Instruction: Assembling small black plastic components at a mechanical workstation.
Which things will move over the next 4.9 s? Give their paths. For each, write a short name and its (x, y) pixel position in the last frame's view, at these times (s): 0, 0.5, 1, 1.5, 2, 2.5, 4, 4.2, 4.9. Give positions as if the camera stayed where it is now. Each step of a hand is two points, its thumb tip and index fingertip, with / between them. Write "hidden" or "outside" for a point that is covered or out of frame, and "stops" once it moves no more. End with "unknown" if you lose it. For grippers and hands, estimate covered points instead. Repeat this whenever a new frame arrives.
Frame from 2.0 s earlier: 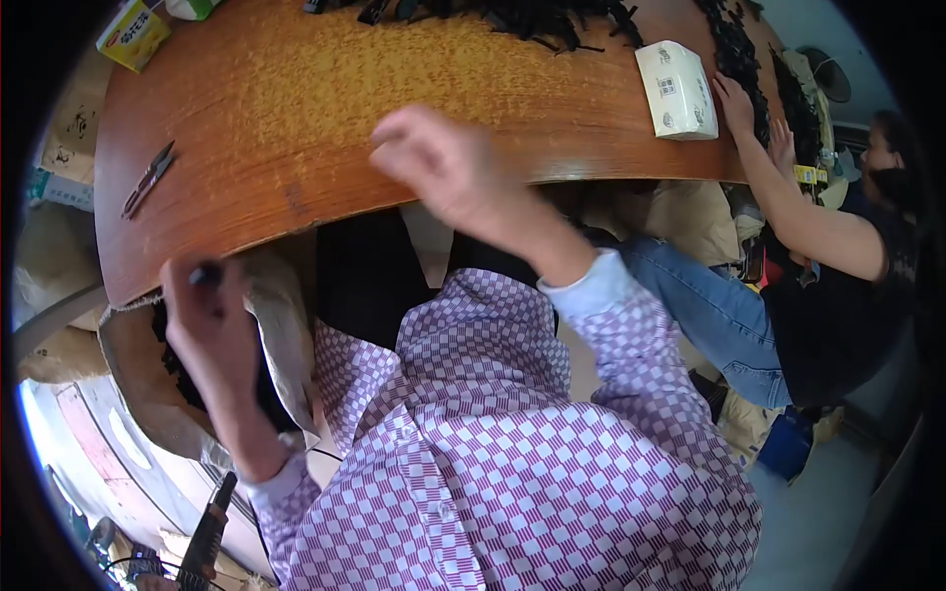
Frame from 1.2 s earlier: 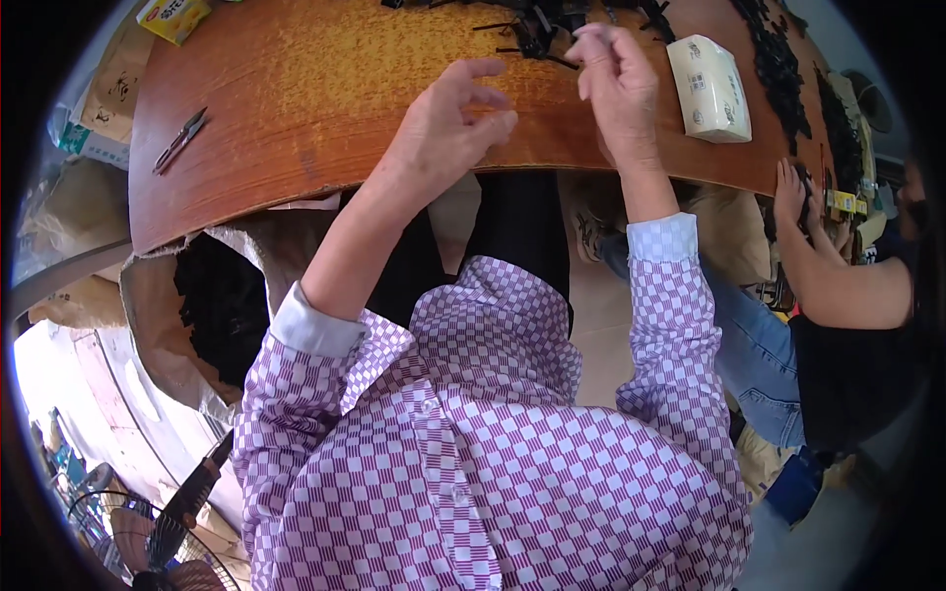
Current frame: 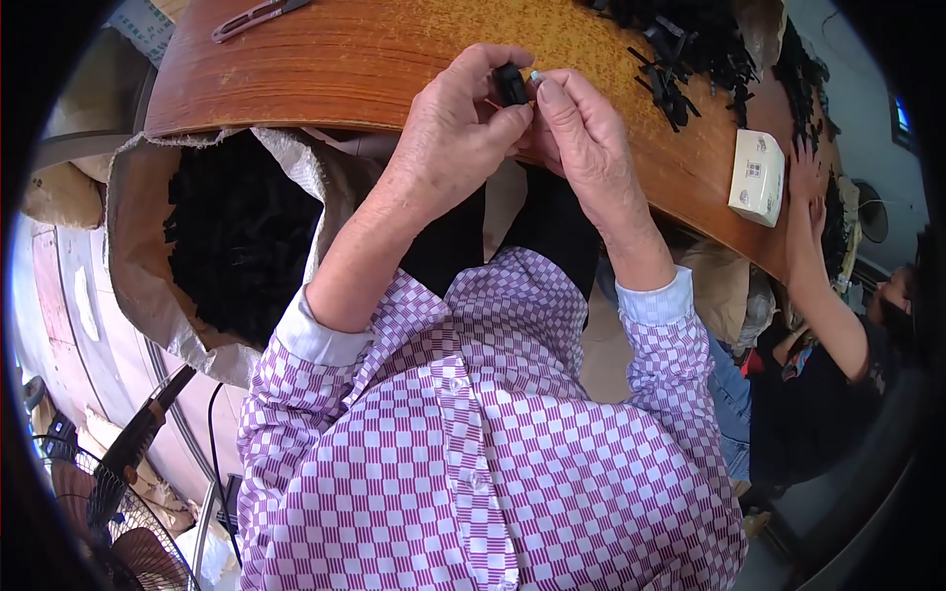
thin metal pry tool: (535, 78) (526, 95) (591, 96) (625, 136) (573, 103) (513, 100) (613, 125) (573, 109) (494, 101)
small black plastic component: (510, 84) (511, 90) (537, 71) (593, 156) (531, 107) (503, 94) hidden hidden hidden
small black plastic component: hidden hidden hidden hidden hidden hidden (550, 100) (503, 87) (479, 100)
left hand: (526, 110)/(522, 70) (518, 110)/(520, 76) (558, 70)/(561, 44) (600, 144)/(622, 118) (534, 127)/(546, 80) (495, 117)/(514, 69) (538, 82)/(552, 66) (528, 97)/(514, 70) (487, 119)/(484, 83)
right hand: (542, 86)/(522, 97) (534, 105)/(528, 109) (601, 109)/(573, 97) (625, 145)/(589, 130) (588, 116)/(539, 104) (525, 102)/(493, 89) (592, 132)/(583, 123) (570, 122)/(561, 109) (501, 112)/(496, 110)

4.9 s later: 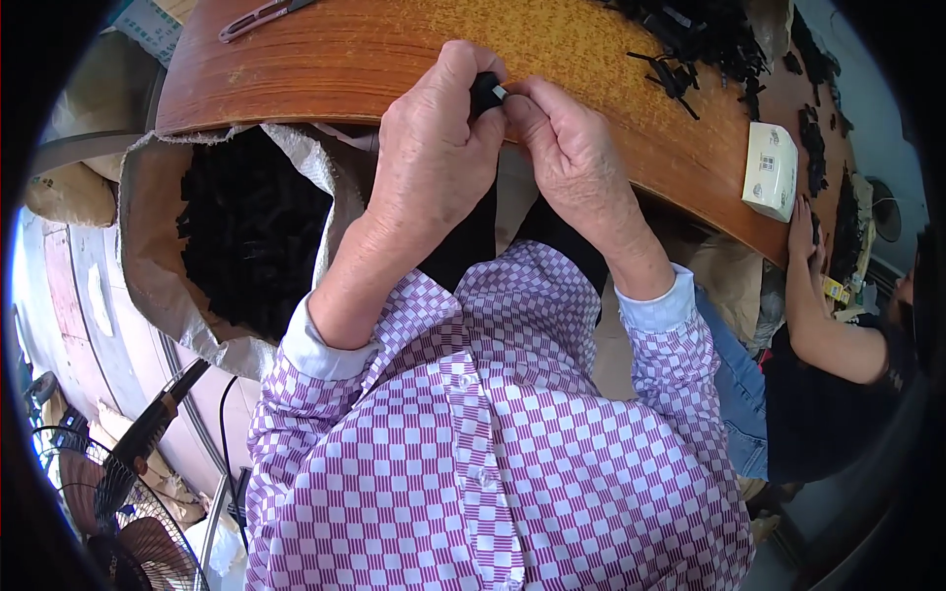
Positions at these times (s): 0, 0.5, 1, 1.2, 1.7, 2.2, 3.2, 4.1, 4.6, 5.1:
thin metal pry tool: (500, 93) (592, 85) (628, 131) (622, 123) (543, 111) (483, 94) (735, 128) (540, 106) (499, 111) (576, 89)
small black plastic component: (485, 93) (512, 69) (594, 152) (585, 141) (533, 103) (476, 91) hidden hidden hidden hidden
small black plastic component: hidden hidden hidden hidden hidden hidden (704, 107) (504, 103) (482, 106) (521, 84)
left hand: (494, 112)/(489, 75) (522, 69)/(529, 31) (602, 146)/(618, 116) (590, 161)/(606, 118) (528, 121)/(539, 77) (469, 116)/(489, 67) (559, 132)/(536, 75) (532, 124)/(513, 83) (494, 126)/(489, 91) (524, 85)/(529, 51)
right hand: (507, 104)/(503, 102) (583, 99)/(563, 89) (624, 146)/(587, 117) (605, 141)/(584, 131) (568, 117)/(524, 106) (495, 102)/(474, 79) (718, 127)/(706, 136) (557, 115)/(538, 110) (507, 124)/(497, 123) (579, 107)/(558, 93)

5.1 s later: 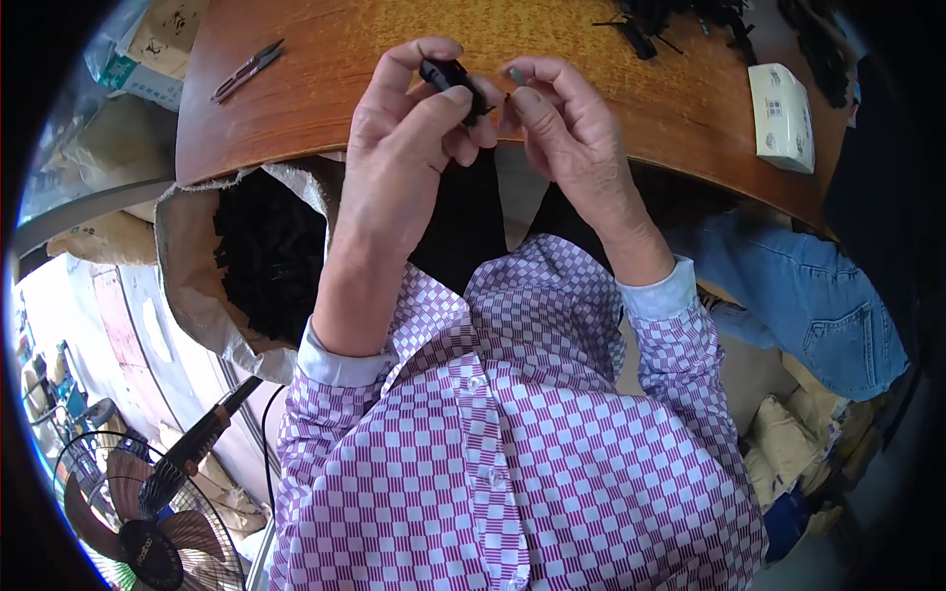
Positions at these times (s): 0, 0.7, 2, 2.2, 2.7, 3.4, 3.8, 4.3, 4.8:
thin metal pry tool: (516, 75) (577, 97) (571, 63) (651, 53) (611, 57) (514, 128) (458, 151) (463, 116) (577, 110)
small black plastic component: (454, 87) (538, 138) (245, 181) (214, 228) hidden hidden hidden hidden hidden
small black plastic component: (639, 40) (639, 40) (639, 40) (639, 40) (591, 49) (483, 159) (435, 150) (427, 125) (516, 146)
left hand: (454, 87)/(456, 53) (527, 132)/(546, 94) (254, 191)/(241, 164) (222, 225)/(210, 202) (437, 93)/(469, 91) (493, 160)/(501, 124) (473, 164)/(451, 134) (453, 134)/(437, 99) (501, 137)/(515, 93)
right hand: (520, 93)/(502, 84) (559, 121)/(540, 127) (550, 87)/(570, 57) (627, 64)/(653, 49) (600, 77)/(592, 60) (522, 144)/(506, 113) (468, 159)/(465, 156) (467, 135)/(462, 117) (557, 127)/(539, 119)

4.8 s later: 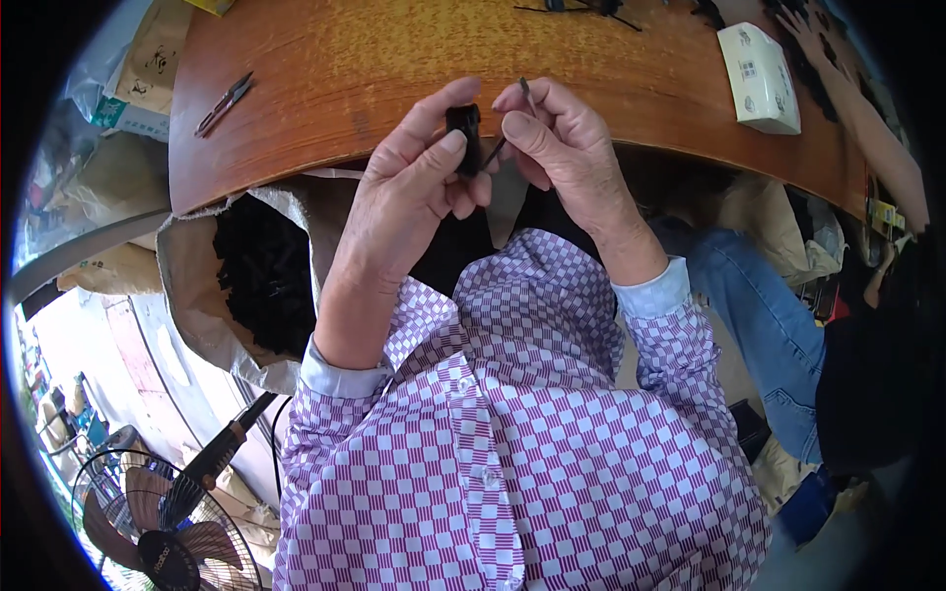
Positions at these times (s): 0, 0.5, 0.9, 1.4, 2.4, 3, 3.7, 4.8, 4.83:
thin metal pry tool: (528, 96) (515, 118) (451, 137) (410, 152) (587, 72) (502, 124) (459, 124) (511, 114) (510, 116)
small black plastic component: (464, 139) (484, 155) (436, 133) (405, 147) hidden hidden hidden hidden hidden
small black plastic component: hidden hidden outside outside (552, 46) (444, 123) (424, 127) (514, 121) (512, 122)
left hand: (454, 133)/(469, 89) (499, 175)/(499, 116) (435, 151)/(435, 106) (407, 166)/(405, 121) (471, 137)/(434, 80) (480, 136)/(461, 103) (459, 144)/(444, 107) (505, 133)/(500, 98) (504, 134)/(499, 99)
right hand: (509, 115)/(493, 111) (499, 144)/(487, 142) (462, 133)/(438, 128) (413, 151)/(398, 131) (576, 87)/(579, 79) (507, 139)/(504, 134) (469, 137)/(464, 128) (519, 131)/(512, 129) (517, 131)/(511, 129)

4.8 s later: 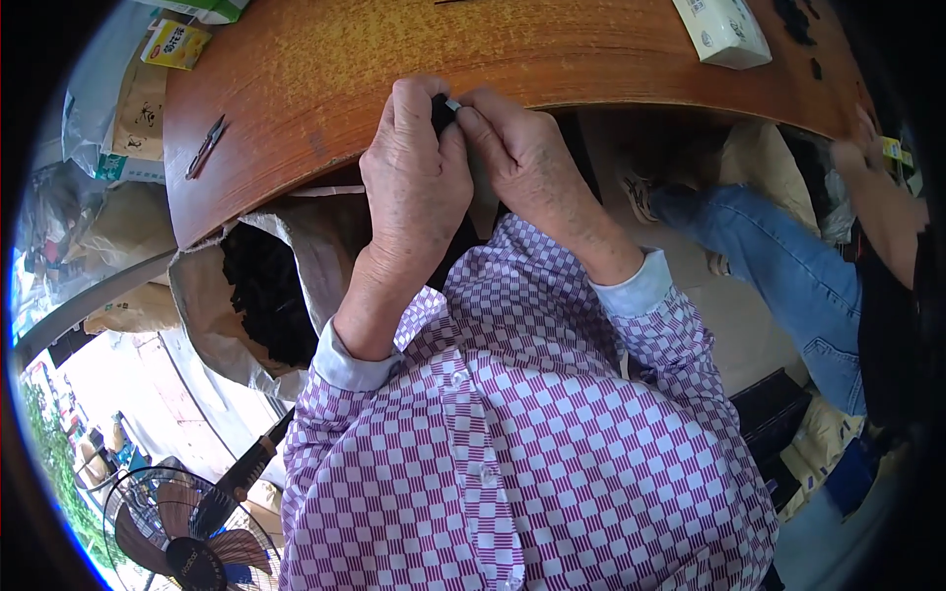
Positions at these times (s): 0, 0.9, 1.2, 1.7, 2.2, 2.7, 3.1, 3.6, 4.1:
thin metal pry tool: (452, 106) (403, 142) (433, 142) (414, 149) (398, 169) (388, 180) (363, 156) outside hidden
small black plastic component: (440, 112) (386, 160) (349, 187) (376, 217) (364, 201) (361, 196) (295, 221) hidden hidden
small black plastic component: outside outside outside outside outside outside outside outside (390, 162)
left hand: (451, 125)/(436, 93) (412, 161)/(386, 129) (360, 177)/(351, 129) (381, 197)/(398, 148) (398, 198)/(382, 153) (393, 196)/(376, 153) (314, 218)/(296, 186) (264, 236)/(243, 215) (395, 148)/(411, 115)
right hand: (460, 119)/(458, 119) (417, 153)/(409, 136) (425, 160)/(418, 153) (403, 179)/(394, 162) (400, 177)/(389, 169) (390, 185)/(376, 163) (371, 149)/(359, 132) outside (454, 162)/(440, 148)

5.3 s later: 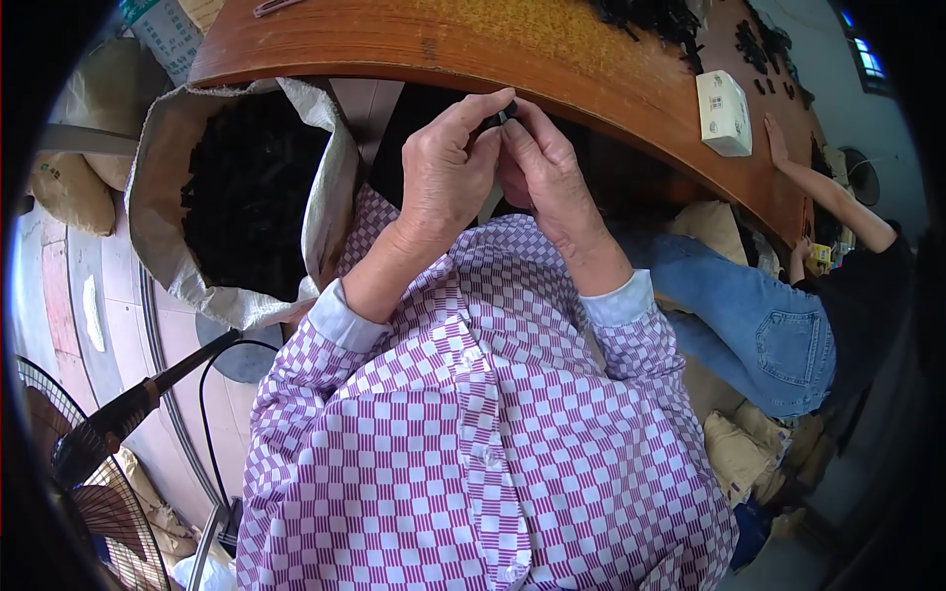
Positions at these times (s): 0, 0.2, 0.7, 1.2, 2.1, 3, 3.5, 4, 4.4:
thin metal pry tool: (503, 118) (501, 125) (578, 122) (545, 129) (459, 106) (609, 52) (544, 125) (534, 124) (520, 121)
small black plastic component: (500, 114) (502, 120) (567, 140) (544, 148) (431, 107) hidden hidden hidden hidden
small black plastic component: hidden hidden hidden hidden hidden (587, 26) (532, 95) (523, 111) (515, 116)
left hand: (496, 134)/(508, 97) (491, 135)/(498, 100) (512, 124)/(525, 99) (521, 168)/(525, 123) (413, 127)/(404, 97) (531, 67)/(515, 55) (526, 96)/(529, 80) (525, 134)/(526, 99) (513, 139)/(520, 102)
right hand: (511, 122)/(494, 108) (510, 126)/(493, 113) (563, 135)/(552, 128) (529, 141)/(518, 142) (476, 107)/(470, 109) (597, 55)/(601, 54) (533, 132)/(529, 131) (545, 126)/(527, 109) (528, 125)/(514, 102)

